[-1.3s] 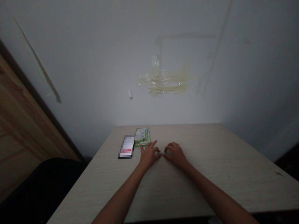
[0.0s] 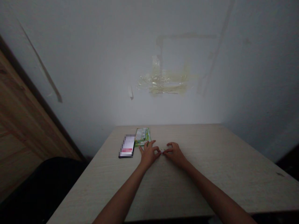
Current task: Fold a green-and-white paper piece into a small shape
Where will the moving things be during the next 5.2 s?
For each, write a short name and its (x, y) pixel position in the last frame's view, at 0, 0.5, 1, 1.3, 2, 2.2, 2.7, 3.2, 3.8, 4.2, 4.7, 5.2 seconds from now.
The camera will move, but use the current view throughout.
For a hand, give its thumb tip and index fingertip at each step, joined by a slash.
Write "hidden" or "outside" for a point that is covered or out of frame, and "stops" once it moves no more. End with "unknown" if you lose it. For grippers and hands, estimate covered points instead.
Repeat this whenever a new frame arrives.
left hand: (160, 154)/(159, 153) (160, 154)/(159, 153) (160, 154)/(159, 152) (160, 154)/(159, 152) (161, 152)/(161, 150) (161, 151)/(161, 150) (161, 150)/(162, 149) (162, 150)/(162, 150) (160, 148)/(160, 147) (157, 146)/(157, 146) stops
right hand: (164, 153)/(164, 153) (166, 153)/(165, 152) (165, 153)/(164, 153) (165, 152)/(164, 152) (166, 153)/(165, 148) (167, 151)/(165, 148) (166, 150)/(165, 148) (166, 149)/(166, 149) (168, 148)/(167, 148) (170, 146)/(169, 146) stops

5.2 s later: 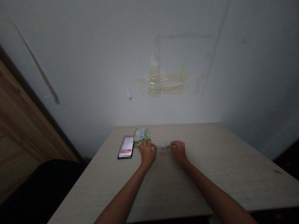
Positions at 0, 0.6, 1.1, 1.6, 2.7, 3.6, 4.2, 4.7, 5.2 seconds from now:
left hand: (154, 146)/(155, 147) (159, 150)/(160, 148) (159, 152)/(158, 150) (161, 151)/(157, 150) (160, 152)/(157, 150) (161, 153)/(162, 152) (162, 156)/(162, 154) (163, 155)/(163, 148) (163, 156)/(163, 148)
right hand: (171, 145)/(170, 146) (169, 148)/(167, 144) (169, 149)/(168, 149) (166, 150)/(168, 149) (166, 149)/(169, 149) (168, 149)/(167, 147) (167, 150)/(166, 148) (166, 153)/(165, 153) (166, 153)/(164, 152)

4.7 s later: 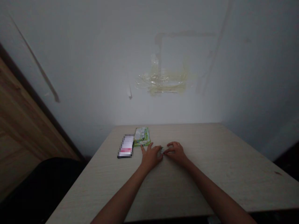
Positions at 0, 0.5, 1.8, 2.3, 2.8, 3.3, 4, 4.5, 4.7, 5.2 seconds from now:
right hand: (166, 153)/(164, 152) (165, 153)/(164, 152) (165, 153)/(164, 151) (165, 152)/(163, 151) (165, 149)/(163, 148) (166, 148)/(163, 146) (166, 151)/(164, 150) (166, 148)/(164, 146) stops

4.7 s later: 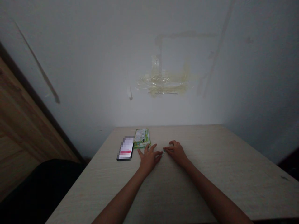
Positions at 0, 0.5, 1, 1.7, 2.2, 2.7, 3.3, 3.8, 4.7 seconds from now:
right hand: (166, 149)/(164, 147) (166, 149)/(165, 147) (167, 150)/(165, 147) (166, 152)/(165, 148) (166, 155)/(165, 147) (165, 158)/(165, 147) (168, 154)/(167, 149) (165, 157)/(166, 153) (165, 156)/(166, 152)

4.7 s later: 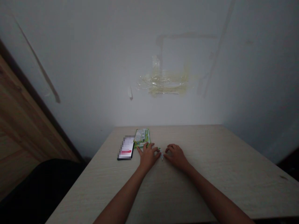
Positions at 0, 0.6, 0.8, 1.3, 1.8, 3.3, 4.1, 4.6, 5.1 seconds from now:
left hand: (160, 154)/(159, 152) (160, 155)/(159, 151) (160, 155)/(159, 151) (163, 159)/(162, 151) (163, 159)/(162, 151) (158, 156)/(163, 152) (161, 152)/(162, 149) (161, 152)/(163, 152) (160, 150)/(161, 149)
right hand: (165, 156)/(166, 152) (165, 159)/(166, 151) (164, 161)/(166, 151) (168, 155)/(166, 155) (167, 154)/(165, 153) (169, 153)/(165, 147) (168, 149)/(167, 145) (167, 152)/(165, 145) (166, 153)/(165, 144)

